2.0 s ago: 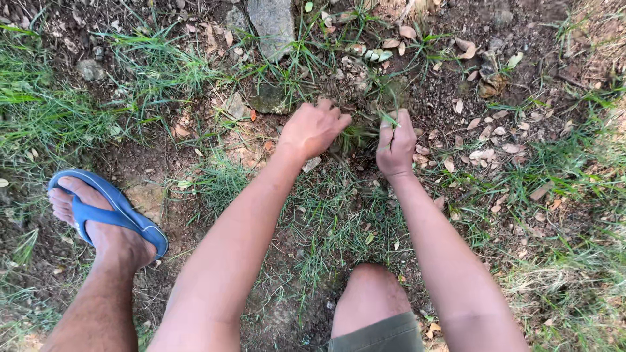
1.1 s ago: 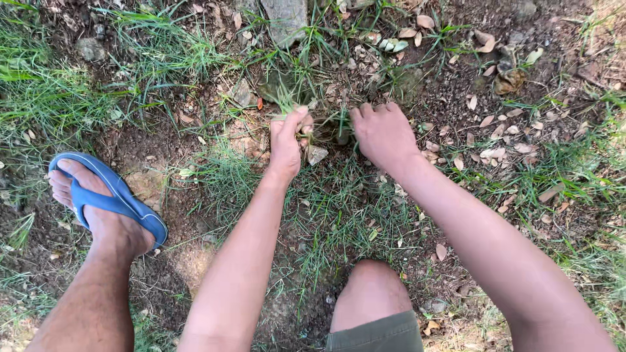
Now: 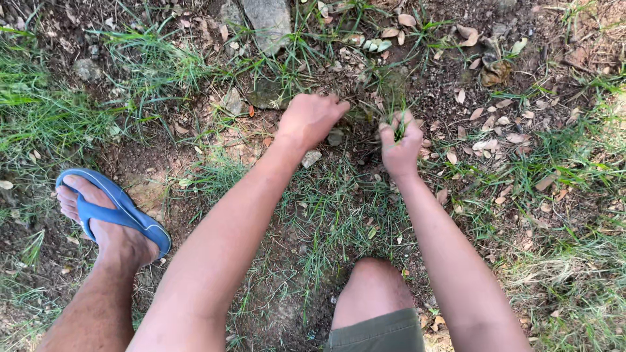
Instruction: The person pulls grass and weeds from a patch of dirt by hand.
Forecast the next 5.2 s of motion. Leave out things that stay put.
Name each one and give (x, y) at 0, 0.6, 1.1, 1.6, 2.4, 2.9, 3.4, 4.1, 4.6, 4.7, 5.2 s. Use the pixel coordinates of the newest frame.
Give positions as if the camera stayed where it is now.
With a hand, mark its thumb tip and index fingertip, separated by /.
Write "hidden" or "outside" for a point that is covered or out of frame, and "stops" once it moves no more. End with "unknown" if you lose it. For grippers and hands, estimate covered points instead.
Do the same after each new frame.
bunch of grass and weeds: (344, 110) (346, 113) (294, 111) (341, 83) (372, 60) (378, 59) (352, 51) (374, 68) (376, 64) stops
handful of green grass: (398, 125) (383, 71) (376, 74) (419, 102) (400, 121) (396, 120) (436, 94) (426, 67) (443, 58) (434, 50) (415, 68)
left hand: (333, 112)/(337, 113) (345, 123)/(336, 117) (299, 104)/(306, 108) (357, 85)/(350, 71) (373, 68)/(365, 74) (369, 75)/(373, 78) (357, 58)/(366, 43) (387, 72)/(373, 64) (391, 68)/(375, 67) stops
right hand: (385, 122)/(391, 130) (374, 85)/(389, 75) (377, 88)/(382, 78) (411, 110)/(411, 114) (396, 125)/(401, 122) (387, 127)/(400, 114) (438, 88)/(437, 84) (433, 75)/(437, 63) (438, 58)/(444, 57) (416, 55)/(439, 41) (422, 59)/(431, 45)

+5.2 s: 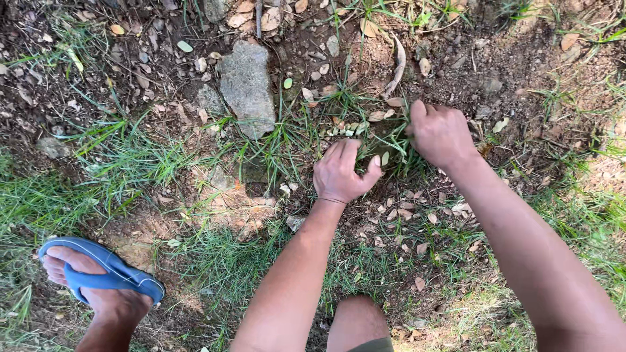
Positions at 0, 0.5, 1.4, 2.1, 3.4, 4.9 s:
bunch of grass and weeds: (364, 152) (369, 152) (369, 156) (367, 147) (361, 107) (318, 125)
handful of green grass: (403, 142) (403, 136) (433, 156) (417, 167) (422, 168) (418, 174)
left hand: (381, 161)/(361, 149) (385, 161)/(366, 150) (383, 165)/(368, 155) (379, 146)/(369, 141) (356, 130)/(358, 126) (315, 126)/(308, 131)
right hand: (409, 132)/(419, 123) (390, 127)/(423, 125) (450, 138)/(460, 147) (418, 181)/(424, 168) (414, 185)/(427, 172) (405, 189)/(425, 177)

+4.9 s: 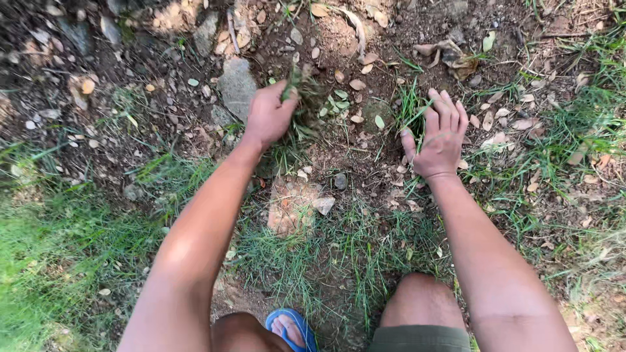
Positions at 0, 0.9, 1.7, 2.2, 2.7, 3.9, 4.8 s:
bunch of grass and weeds: (298, 98) (289, 127) (308, 145) (291, 157) (291, 145) (298, 154) (287, 148)
handful of green grass: (412, 112) (411, 112) (394, 122) (405, 128) (344, 144) (342, 134) (346, 144)
left hand: (295, 98)/(293, 106) (272, 117)/(276, 111) (303, 157)/(303, 153) (283, 156)/(278, 141) (275, 153)/(275, 142) (291, 167)/(280, 150) (286, 154)/(281, 137)
right hand: (405, 131)/(420, 112) (404, 131)/(421, 113) (403, 129)/(404, 114) (416, 127)/(412, 114) (356, 151)/(360, 146) (338, 154)/(340, 149) (341, 144)/(339, 142)

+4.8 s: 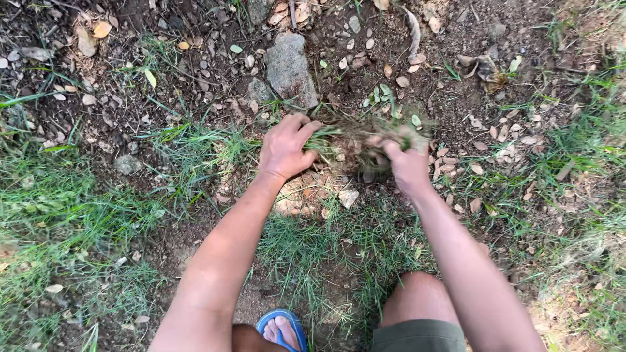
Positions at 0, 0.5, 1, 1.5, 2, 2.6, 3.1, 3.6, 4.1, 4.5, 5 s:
bunch of grass and weeds: (321, 140) (312, 150) (263, 247) (238, 259) (332, 219) (339, 239) (332, 225) (356, 218) (328, 220) (363, 217) (338, 213)
tuft of thin grass: hidden (390, 250) (418, 221) (380, 192) (430, 240) (383, 251) (351, 221) (419, 244) hidden hidden hidden
left hand: (317, 146)/(317, 128) (316, 166)/(315, 147) (269, 259)/(269, 249) (249, 262)/(251, 251) (326, 231)/(323, 216) (344, 244)/(345, 249) (330, 241)/(328, 217) (352, 225)/(348, 222) (325, 234)/(317, 233) (351, 218)/(351, 212) (338, 228)/(340, 225)
right hand: (384, 141)/(382, 139) (360, 229)/(396, 205) (409, 231)/(401, 232) (379, 205)/(386, 197) (415, 241)/(411, 231) (366, 252)/(378, 237) (358, 239)/(364, 235) (413, 255)/(407, 237) (410, 233)/(413, 216) (392, 235)/(398, 232) (440, 254)/(444, 247)

